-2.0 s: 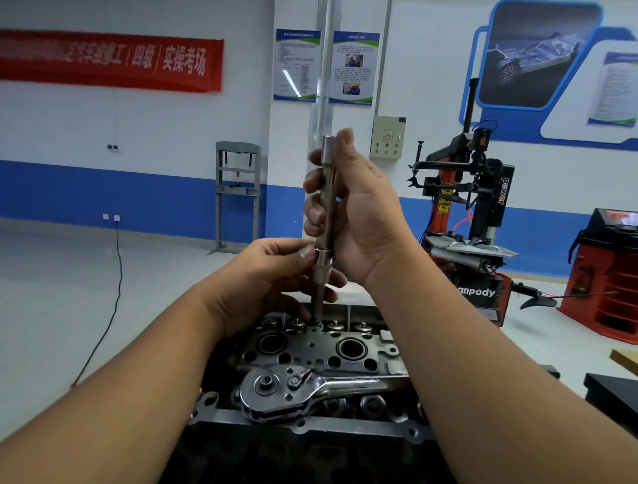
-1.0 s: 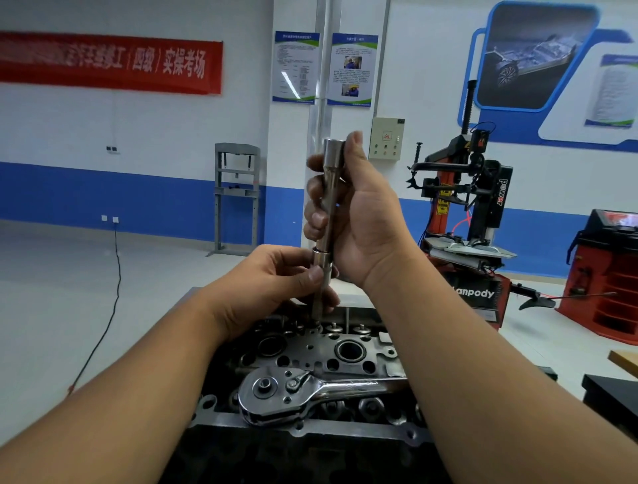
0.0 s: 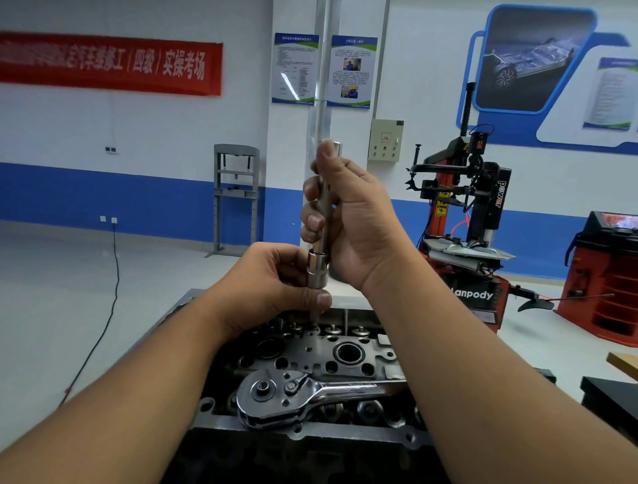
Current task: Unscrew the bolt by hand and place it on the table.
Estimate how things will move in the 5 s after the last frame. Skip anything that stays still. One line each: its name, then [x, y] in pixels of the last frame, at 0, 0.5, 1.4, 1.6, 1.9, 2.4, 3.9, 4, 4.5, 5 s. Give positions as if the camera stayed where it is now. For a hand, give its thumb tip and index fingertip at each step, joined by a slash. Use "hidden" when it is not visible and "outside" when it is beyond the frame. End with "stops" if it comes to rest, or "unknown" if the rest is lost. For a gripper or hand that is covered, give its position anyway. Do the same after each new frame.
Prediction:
left hand: [328, 304]/[322, 281] [326, 301]/[329, 278] [326, 308]/[327, 283] [331, 311]/[324, 287] [319, 315]/[325, 293] [325, 324]/[321, 306] [320, 263]/[318, 261] [318, 257]/[329, 265] [320, 259]/[330, 260] [322, 263]/[327, 266]
right hand: [316, 144]/[313, 174] [331, 139]/[314, 172] [337, 140]/[305, 176] [318, 144]/[312, 175] [340, 142]/[301, 172] [339, 138]/[304, 174] [317, 144]/[312, 177] [328, 141]/[303, 180] [334, 141]/[308, 177] [339, 141]/[303, 175]

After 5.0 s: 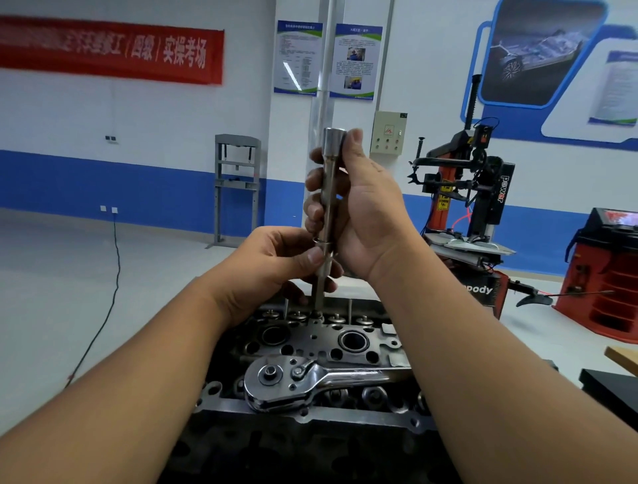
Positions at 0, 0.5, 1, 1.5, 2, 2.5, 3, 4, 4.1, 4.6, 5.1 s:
left hand: [329, 252]/[332, 255] [327, 248]/[332, 253] [326, 251]/[334, 263] [322, 246]/[326, 253] [337, 245]/[324, 241] [334, 236]/[330, 235] [322, 229]/[336, 225] [324, 242]/[331, 243] [335, 243]/[328, 237] [337, 252]/[322, 234] [328, 247]/[331, 227]
right hand: [347, 128]/[311, 163] [346, 134]/[307, 158] [367, 123]/[314, 170] [296, 130]/[310, 152] [316, 120]/[315, 147] [311, 130]/[310, 145] [317, 126]/[299, 144] [332, 111]/[301, 151] [320, 116]/[307, 151] stops

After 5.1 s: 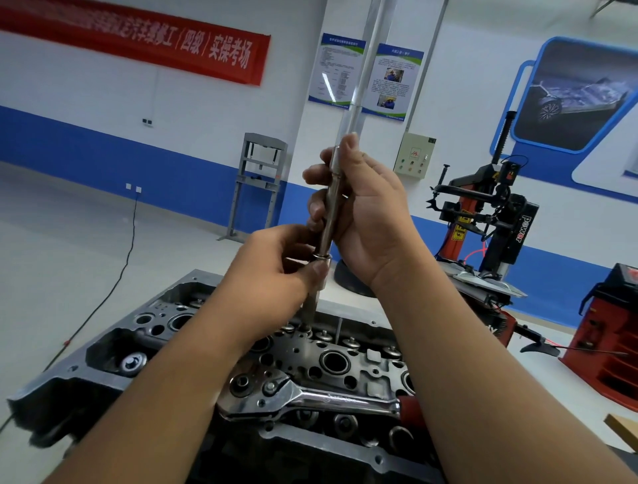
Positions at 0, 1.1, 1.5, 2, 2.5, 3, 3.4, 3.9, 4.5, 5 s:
left hand: [326, 264]/[331, 244] [326, 271]/[322, 247] [334, 272]/[322, 247] [352, 271]/[329, 258] [322, 255]/[328, 250] [327, 267]/[325, 249] [328, 268]/[327, 247] [330, 270]/[330, 247] [337, 275]/[322, 252] [336, 271]/[324, 253]
right hand: [339, 138]/[320, 164] [331, 140]/[324, 165] [335, 138]/[319, 164] [350, 128]/[333, 169] [331, 141]/[312, 165] [334, 138]/[325, 166] [350, 139]/[315, 167] [341, 135]/[317, 163] [335, 137]/[325, 166] [338, 135]/[328, 168]

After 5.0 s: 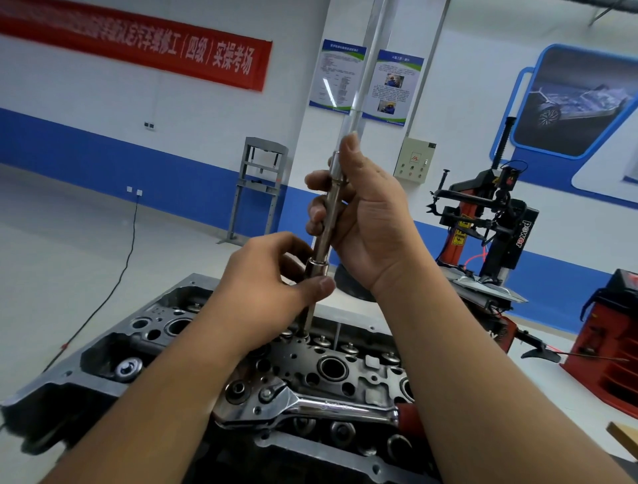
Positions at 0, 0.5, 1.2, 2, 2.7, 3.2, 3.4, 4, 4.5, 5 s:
left hand: [335, 275]/[323, 258] [337, 278]/[326, 260] [318, 265]/[333, 260] [334, 268]/[337, 264] [320, 266]/[336, 262] [323, 271]/[335, 261] [338, 279]/[325, 261] [322, 257]/[336, 263] [320, 266]/[336, 267] [321, 265]/[332, 262]
right hand: [337, 140]/[328, 172] [340, 137]/[327, 174] [345, 139]/[307, 169] [331, 143]/[322, 173] [348, 139]/[318, 172] [354, 139]/[320, 168] [343, 138]/[324, 174] [343, 141]/[311, 169] [345, 142]/[316, 171] [353, 143]/[313, 169]

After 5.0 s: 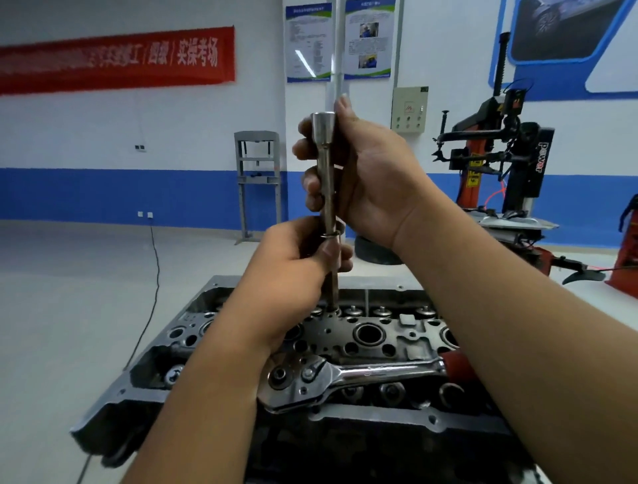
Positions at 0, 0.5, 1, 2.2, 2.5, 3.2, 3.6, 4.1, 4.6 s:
left hand: [333, 237]/[343, 231] [340, 243]/[340, 233] [344, 252]/[330, 235] [339, 247]/[343, 233] [358, 250]/[336, 250] [333, 248]/[337, 233] [332, 243]/[336, 230] [343, 256]/[333, 235] [275, 197]/[324, 239]
right hand: [334, 100]/[300, 140] [331, 96]/[306, 142] [322, 94]/[303, 140] [323, 99]/[303, 140] [306, 116]/[313, 141] [313, 109]/[292, 141] [320, 108]/[297, 141] [326, 94]/[292, 140] [351, 85]/[321, 144]

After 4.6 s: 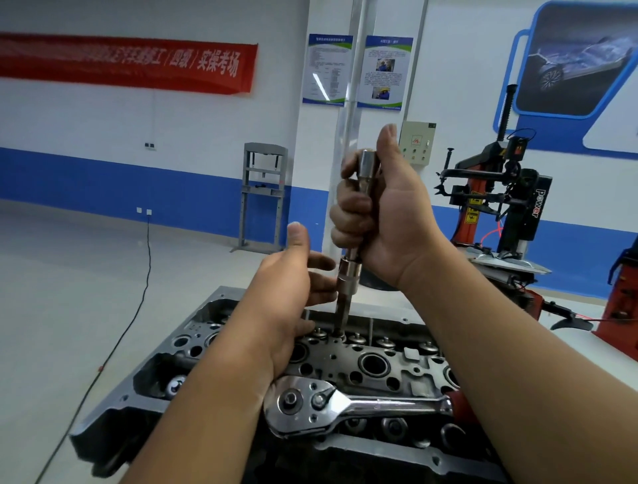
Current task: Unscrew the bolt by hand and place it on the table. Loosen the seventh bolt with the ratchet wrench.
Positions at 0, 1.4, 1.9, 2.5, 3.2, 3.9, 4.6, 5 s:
steel extension bar with bit socket: [354, 245] [537, 178] hidden hidden hidden hidden [131, 221] [177, 238]
ratchet wrench with red grip: [373, 406] [373, 406] [373, 406] [373, 406] [373, 406] [373, 406] [415, 403] [378, 380]
left hand: [297, 220]/[338, 265] [378, 249]/[391, 244] unknown
right hand: [384, 127]/[349, 178] outside/[590, 44] unknown

